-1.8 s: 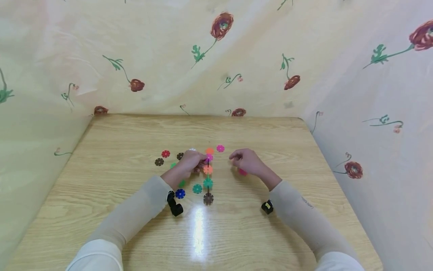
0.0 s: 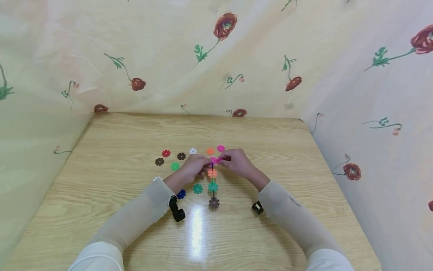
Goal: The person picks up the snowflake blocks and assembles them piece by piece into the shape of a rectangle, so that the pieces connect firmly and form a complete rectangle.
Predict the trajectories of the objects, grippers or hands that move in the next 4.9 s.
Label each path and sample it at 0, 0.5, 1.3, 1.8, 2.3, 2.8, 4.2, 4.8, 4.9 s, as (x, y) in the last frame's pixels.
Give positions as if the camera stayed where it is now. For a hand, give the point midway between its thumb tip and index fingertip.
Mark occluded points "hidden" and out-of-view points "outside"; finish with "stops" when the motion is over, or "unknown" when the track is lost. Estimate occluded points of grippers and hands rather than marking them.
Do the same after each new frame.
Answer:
multicolored snowflake block chain: (213, 181) (213, 181) (211, 180) (207, 178) (206, 176) (206, 177) (217, 181) (228, 184) (227, 185)
pink snowflake block: (220, 160) (218, 159) (215, 160) (215, 159) (212, 158) (213, 159) (213, 162) (211, 172) (210, 175)
pink snowflake block: (221, 148) (221, 148) (223, 151) (225, 159) (222, 158) (221, 159) (218, 160) (213, 166) (211, 168)
left hand: (220, 163) (220, 164) (217, 163) (216, 161) (214, 159) (215, 160) (216, 165) (219, 185) (215, 182)
right hand: (225, 163) (225, 163) (230, 152) (231, 158) (228, 156) (228, 158) (225, 157) (217, 163) (216, 165)

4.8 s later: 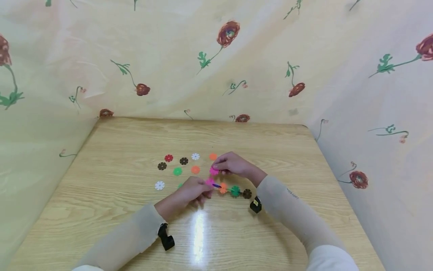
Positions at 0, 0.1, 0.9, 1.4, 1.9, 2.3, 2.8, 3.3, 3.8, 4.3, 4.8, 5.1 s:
pink snowflake block: (212, 177) (211, 180) stops
pink snowflake block: (214, 171) (213, 173) (209, 174) stops
orange snowflake block: (213, 157) (213, 157) (213, 157) (212, 164) (210, 167) stops
teal snowflake block: (197, 195) (197, 195) (197, 195) (197, 195) (197, 195) (197, 195) (197, 195) (197, 195) (197, 195) (193, 195) (196, 203) (215, 166)
left hand: (220, 190) (217, 187) (215, 175) stops
right hand: (220, 168) (218, 170) (220, 156) (219, 165) (217, 166) (216, 166) (215, 168) (215, 168) (216, 164) (205, 196) (207, 203) (220, 166)

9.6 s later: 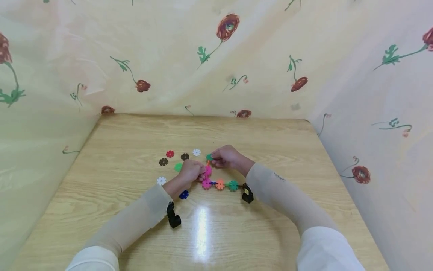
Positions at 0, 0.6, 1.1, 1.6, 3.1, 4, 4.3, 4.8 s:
white snowflake block: (197, 152) (197, 152) (197, 152) (197, 152) (197, 152) (203, 148) (219, 157) (218, 162)
left hand: (213, 171) (213, 170) (213, 170) (213, 169) (213, 171) (209, 162) (214, 161) (215, 162)
right hand: (217, 156) (217, 155) (217, 156) (217, 156) (216, 158) (211, 149) (224, 156) (224, 162)

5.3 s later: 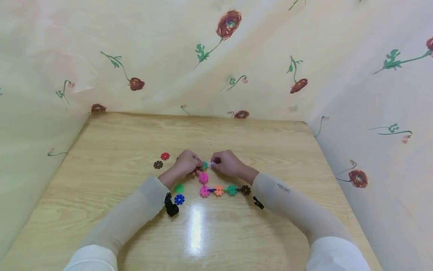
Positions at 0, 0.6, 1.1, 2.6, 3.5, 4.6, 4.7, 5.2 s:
light green snowflake block: (179, 189) (179, 189) (179, 189) (204, 162) (221, 160) (218, 160) stops
right hand: (218, 166) (217, 165) (218, 164) (210, 164) (229, 160) stops

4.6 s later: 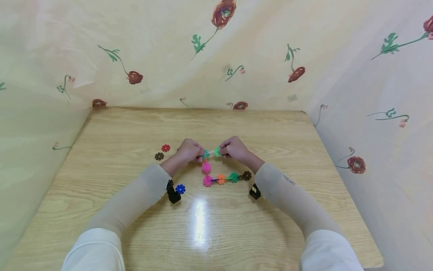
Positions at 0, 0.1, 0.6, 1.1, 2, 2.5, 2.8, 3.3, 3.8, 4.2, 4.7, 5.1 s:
light green snowflake block: (217, 151) (218, 152) (218, 154) (219, 156) (219, 156) (217, 157) stops
dark blue snowflake block: (181, 189) (181, 189) (181, 189) (182, 187) (185, 185) (228, 155) (227, 159) stops

